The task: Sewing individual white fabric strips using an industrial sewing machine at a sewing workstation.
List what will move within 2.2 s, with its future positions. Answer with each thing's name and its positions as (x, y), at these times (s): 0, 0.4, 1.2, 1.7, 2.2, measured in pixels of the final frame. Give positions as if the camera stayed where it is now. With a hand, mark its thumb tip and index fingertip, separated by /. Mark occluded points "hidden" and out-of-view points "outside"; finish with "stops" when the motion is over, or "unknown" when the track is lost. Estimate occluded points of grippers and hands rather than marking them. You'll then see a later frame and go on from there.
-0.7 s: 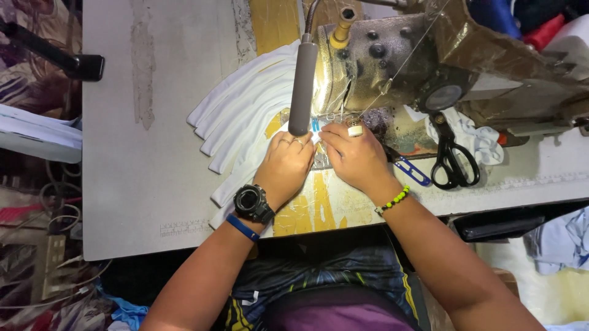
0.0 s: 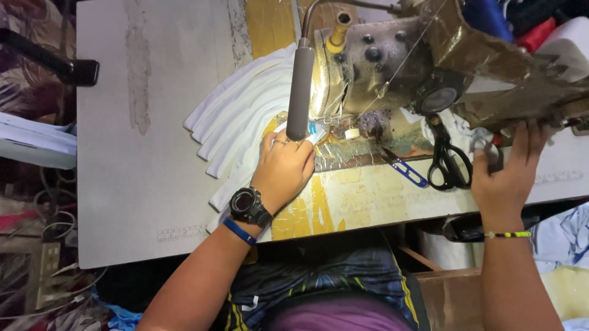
white fabric strip: (245, 177) (245, 175) (244, 171) (241, 163) (239, 164)
left hand: (312, 151)/(307, 156) (312, 151)/(307, 154) (312, 152)/(306, 150) (312, 145)/(306, 142) (312, 149)/(303, 149)
right hand: (484, 148)/(521, 123) (484, 148)/(533, 126) (491, 152)/(522, 127) (486, 155)/(499, 137) (489, 157)/(500, 139)

